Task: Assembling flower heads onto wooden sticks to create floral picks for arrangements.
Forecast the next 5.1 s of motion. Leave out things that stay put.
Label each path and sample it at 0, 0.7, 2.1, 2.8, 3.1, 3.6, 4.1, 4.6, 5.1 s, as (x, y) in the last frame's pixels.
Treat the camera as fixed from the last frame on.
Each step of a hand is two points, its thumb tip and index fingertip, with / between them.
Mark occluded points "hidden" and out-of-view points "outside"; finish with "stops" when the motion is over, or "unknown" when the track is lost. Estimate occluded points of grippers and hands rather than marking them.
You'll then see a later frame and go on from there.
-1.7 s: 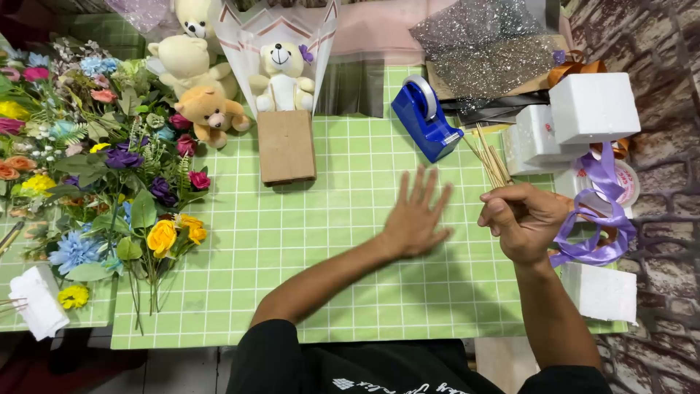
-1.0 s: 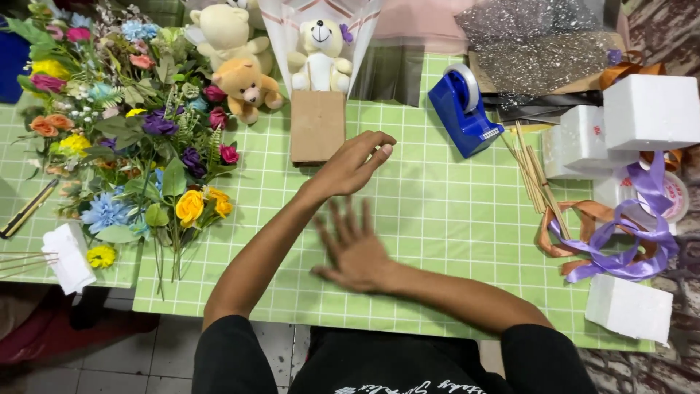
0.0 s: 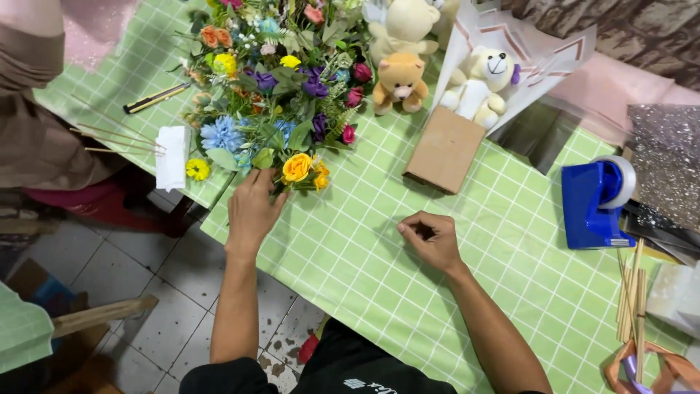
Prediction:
blue artificial flower with leafy stem: (285, 132) (276, 113) (220, 12) (221, 18) (294, 70) (506, 167) (578, 172) (586, 179) (585, 184)
left hand: (283, 195)/(274, 177) (262, 161)/(274, 157) (199, 71)/(215, 63) (207, 84)/(223, 72) (297, 132)/(315, 124) (488, 207)/(488, 220) (554, 217)/(555, 238) (546, 218)/(552, 239) (538, 218)/(549, 238)
right hand: (396, 223)/(398, 228) (396, 220)/(396, 226) (396, 223)/(396, 228) (393, 221)/(393, 226) (395, 222)/(393, 225) (495, 209)/(500, 205) (555, 218)/(558, 217) (552, 214)/(555, 209) (550, 208)/(558, 212)

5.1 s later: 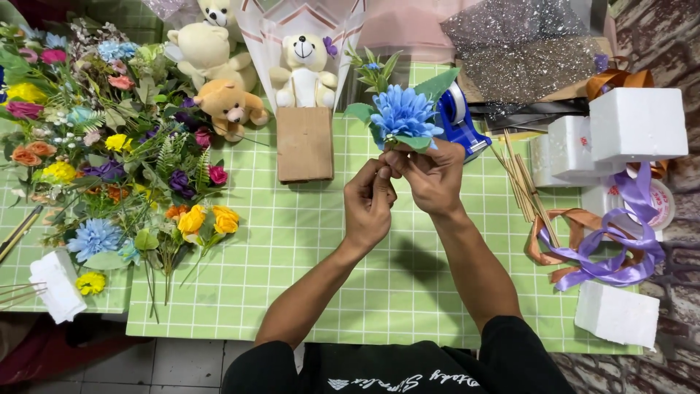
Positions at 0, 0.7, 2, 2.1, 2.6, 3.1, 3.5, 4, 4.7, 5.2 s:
blue artificial flower with leafy stem: (402, 118) (412, 116) (425, 114) (418, 112) (446, 121) (476, 96) (471, 104) (451, 84) (447, 85) (442, 90)
left hand: (381, 167)/(399, 179) (388, 162)/(402, 184) (394, 169)/(408, 186) (400, 173)/(410, 194) (391, 164)/(405, 178) (402, 173)/(417, 189) (394, 170)/(411, 182) (397, 166)/(404, 162) (394, 169)/(397, 160) (394, 170)/(397, 164)
right hand: (383, 155)/(391, 155) (393, 154)/(396, 143) (402, 153)/(404, 157) (407, 153)/(407, 164) (396, 156)/(408, 150) (436, 135)/(445, 134) (417, 147)/(416, 140) (408, 145)/(414, 127) (405, 150)/(409, 129) (401, 154)/(405, 134)

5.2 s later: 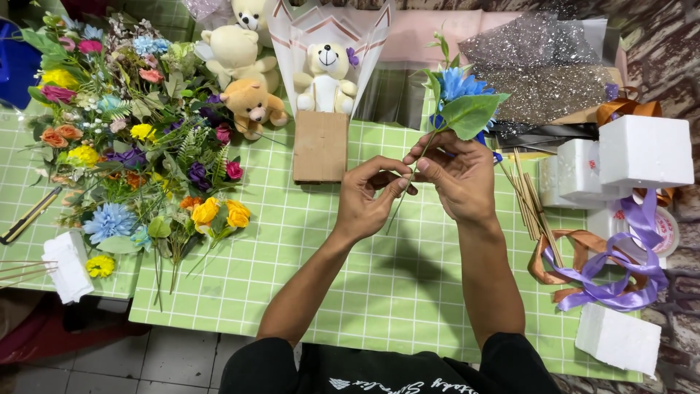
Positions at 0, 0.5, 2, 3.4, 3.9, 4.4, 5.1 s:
blue artificial flower with leafy stem: (462, 103) (468, 100) (540, 86) (548, 88) (544, 84) (520, 76) (373, 129)
left hand: (410, 176)/(414, 170) (406, 176)/(412, 172) (404, 186)/(402, 176) (408, 200)/(408, 178) (407, 203)/(405, 180) (413, 215)/(411, 195) (388, 167)/(385, 163)
right hand: (417, 161)/(422, 142) (422, 152)/(434, 135) (474, 128)/(483, 115) (453, 139)/(453, 135) (453, 139)/(453, 135) (442, 145)/(440, 138) (386, 187)/(379, 191)

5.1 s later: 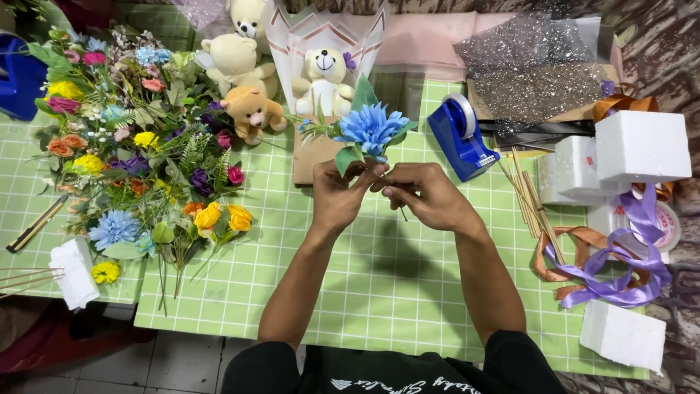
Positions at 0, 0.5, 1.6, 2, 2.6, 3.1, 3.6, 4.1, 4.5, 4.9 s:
blue artificial flower with leafy stem: (370, 130) (357, 130) (346, 127) (338, 133) (332, 138) (328, 134) (332, 135) (342, 127) (343, 122) (377, 106)
left hand: (386, 167)/(382, 163) (376, 161)/(371, 156) (358, 155)/(358, 153) (350, 161)/(358, 150) (349, 167)/(357, 160) (344, 164)/(349, 161) (346, 165)/(355, 161) (358, 168)/(365, 165) (358, 164)/(368, 161) (383, 162)/(385, 156)
right hand: (384, 187)/(377, 191) (382, 194)/(378, 195) (379, 196)/(375, 191) (380, 208)/(373, 202) (377, 212)/(372, 209) (377, 211)/(373, 209) (377, 214)/(373, 209) (377, 208)/(373, 204) (377, 203)/(374, 200) (379, 176)/(378, 171)

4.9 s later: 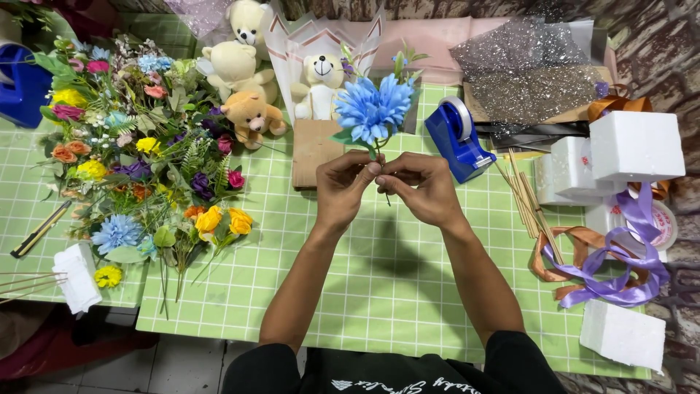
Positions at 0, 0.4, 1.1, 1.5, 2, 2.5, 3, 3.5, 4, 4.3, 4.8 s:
blue artificial flower with leafy stem: (373, 111) (389, 125) (384, 134) (383, 132) (375, 129) (362, 121) (94, 145) (36, 150) (67, 89) (92, 104) (92, 104)
left hand: (380, 165)/(382, 159) (380, 168)/(379, 167) (381, 169)/(373, 167) (380, 170)/(371, 170) (375, 166)/(373, 164) (363, 161)/(356, 158) (150, 183)/(148, 195) (92, 185)/(101, 190) (69, 133)/(52, 129) (142, 185)/(137, 183) (156, 178)/(138, 167)
right hand: (376, 179)/(375, 174) (374, 183)/(372, 179) (375, 185)/(367, 178) (373, 185)/(366, 182) (370, 185)/(365, 179) (365, 194)/(359, 178) (342, 192)/(342, 190) (337, 194)/(338, 193) stops

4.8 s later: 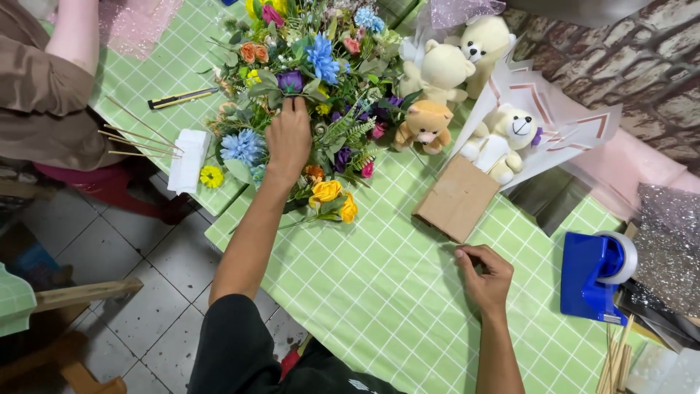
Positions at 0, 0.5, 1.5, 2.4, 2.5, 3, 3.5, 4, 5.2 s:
yellow pom-pom flower stem: (323, 101) (321, 71) (391, 170) (447, 177) (446, 183) (432, 184) (454, 178) (445, 185) (446, 194)
left hand: (302, 123)/(297, 106) (303, 92)/(309, 79) (401, 176)/(412, 176) (445, 198)/(447, 186) (450, 201)/(454, 186) (456, 223)/(465, 214) (458, 223)/(471, 214) (465, 229)/(474, 219) (462, 240)/(460, 227)
right hand: (456, 248)/(456, 250) (458, 249)/(457, 251) (463, 252)/(462, 254) (465, 251)/(464, 252) (464, 251)/(463, 252) (466, 252)/(465, 253) (471, 249)/(468, 251) (454, 296)/(452, 287) (453, 299)/(450, 296)

